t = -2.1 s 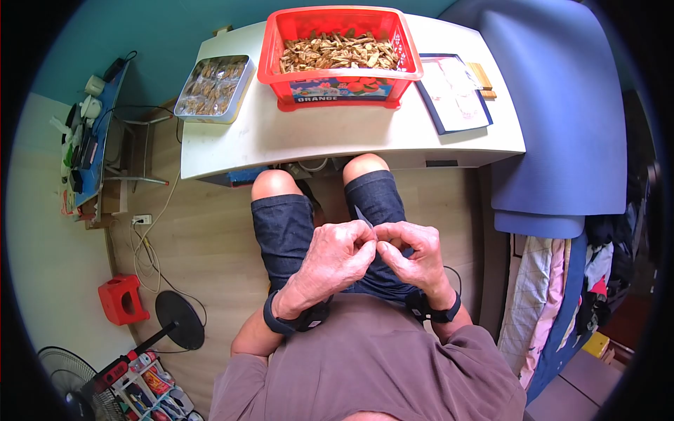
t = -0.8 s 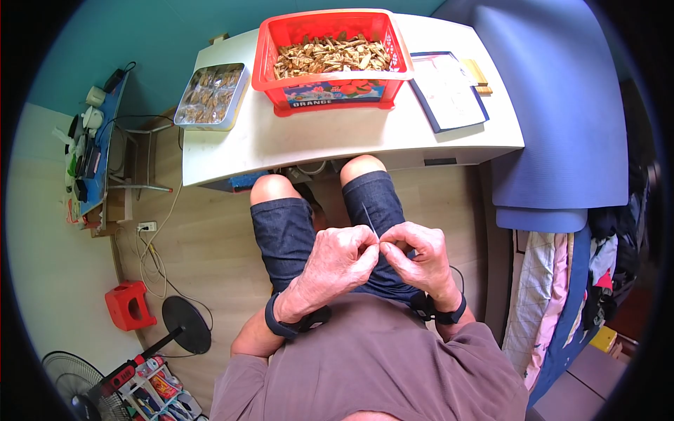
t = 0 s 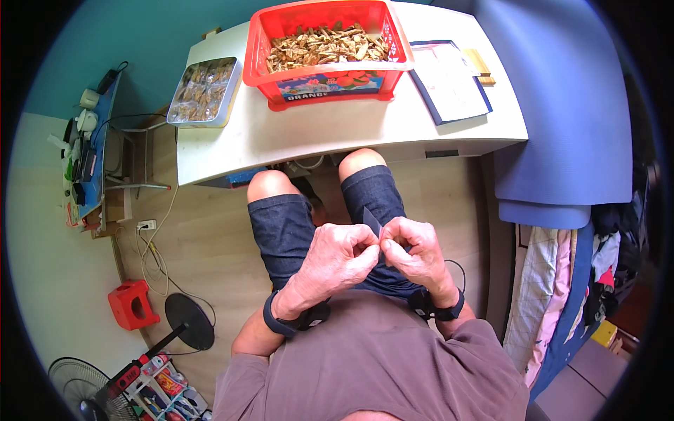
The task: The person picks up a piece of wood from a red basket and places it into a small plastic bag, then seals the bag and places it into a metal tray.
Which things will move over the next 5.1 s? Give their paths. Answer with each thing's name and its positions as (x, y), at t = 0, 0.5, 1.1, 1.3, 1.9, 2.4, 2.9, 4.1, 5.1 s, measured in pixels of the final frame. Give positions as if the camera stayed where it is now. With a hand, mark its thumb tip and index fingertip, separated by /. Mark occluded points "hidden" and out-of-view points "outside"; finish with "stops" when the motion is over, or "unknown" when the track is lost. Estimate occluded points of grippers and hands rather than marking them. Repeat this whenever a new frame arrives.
small clear plastic zip bag: (373, 222) (380, 222) (378, 239) (381, 244) (395, 238) (388, 236) (385, 240) (413, 264) (414, 266)
left hand: (375, 247)/(370, 250) (377, 240)/(373, 244) (376, 245)/(374, 256) (380, 244)/(377, 258) (398, 247)/(396, 254) (392, 248)/(390, 255) (390, 242)/(377, 252) (415, 259)/(404, 275) (414, 260)/(407, 276)
right hand: (382, 240)/(387, 244) (385, 238)/(385, 242) (384, 243)/(384, 248) (388, 245)/(388, 250) (396, 253)/(402, 243) (392, 257)/(396, 247) (392, 254)/(393, 244) (418, 275)/(418, 258) (420, 278)/(419, 261)

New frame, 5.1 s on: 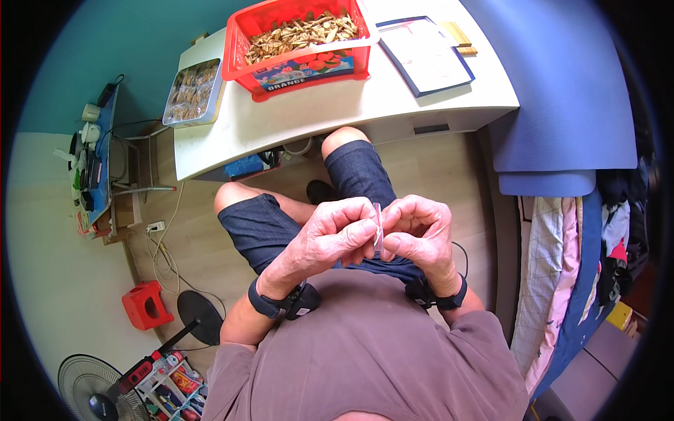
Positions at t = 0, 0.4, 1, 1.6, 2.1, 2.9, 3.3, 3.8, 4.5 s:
small clear plastic zip bag: (378, 226) (380, 227) (379, 228) (378, 230) (377, 229) (379, 220) (368, 209) (362, 210) (373, 221)
left hand: (375, 219)/(373, 238) (375, 217)/(373, 238) (377, 223)/(371, 241) (377, 224)/(372, 242) (377, 223)/(373, 241) (381, 231)/(374, 237) (378, 236)/(372, 234) (376, 239)/(370, 239) (369, 237)/(368, 241)

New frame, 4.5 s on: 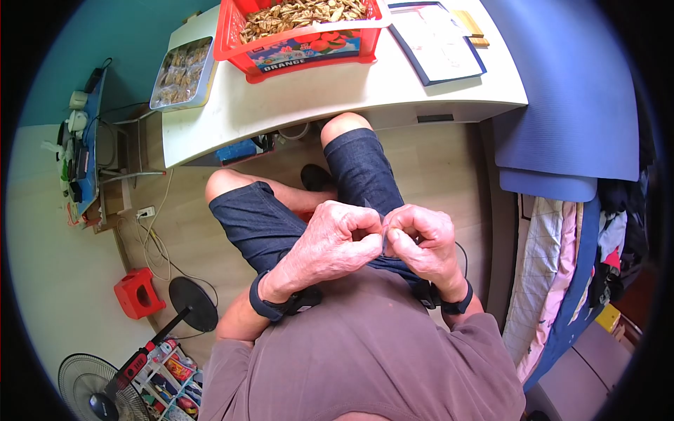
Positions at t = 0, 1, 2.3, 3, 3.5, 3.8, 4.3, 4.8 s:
small clear plastic zip bag: (380, 223) (385, 211) (367, 255) (353, 265) (333, 233) (325, 231) (309, 241) (324, 233)
left hand: (375, 240)/(374, 244) (367, 220)/(365, 201) (355, 242)/(361, 229) (359, 268)/(365, 239) (337, 228)/(341, 211) (327, 227)/(330, 208) (309, 234)/(312, 209) (324, 223)/(320, 236)
right hand: (391, 231)/(392, 233) (383, 228)/(386, 224) (373, 259)/(377, 261) (368, 247)/(372, 226) (351, 227)/(351, 221) (338, 218)/(341, 225) (320, 223)/(324, 227) (341, 220)/(343, 225)

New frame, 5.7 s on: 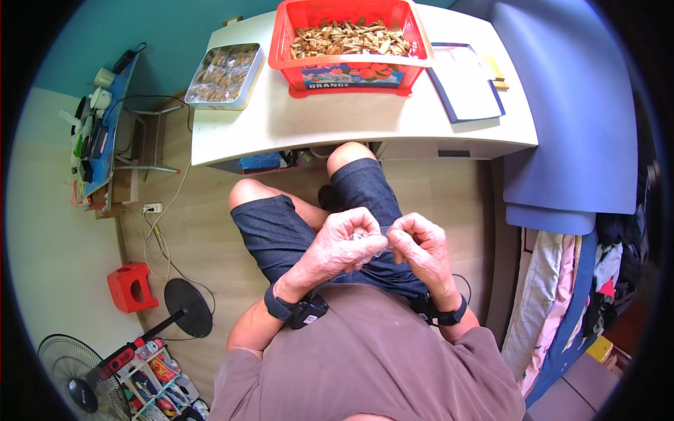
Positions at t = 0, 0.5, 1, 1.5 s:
small clear plastic zip bag: (377, 242) (377, 239) (377, 226) (360, 219)
left hand: (384, 239)/(377, 238) (388, 241)/(386, 237) (380, 227)/(377, 232) (359, 219)/(351, 209)
right hand: (390, 233)/(392, 235) (393, 232)/(392, 236) (391, 238)/(399, 236) (356, 250)/(373, 243)

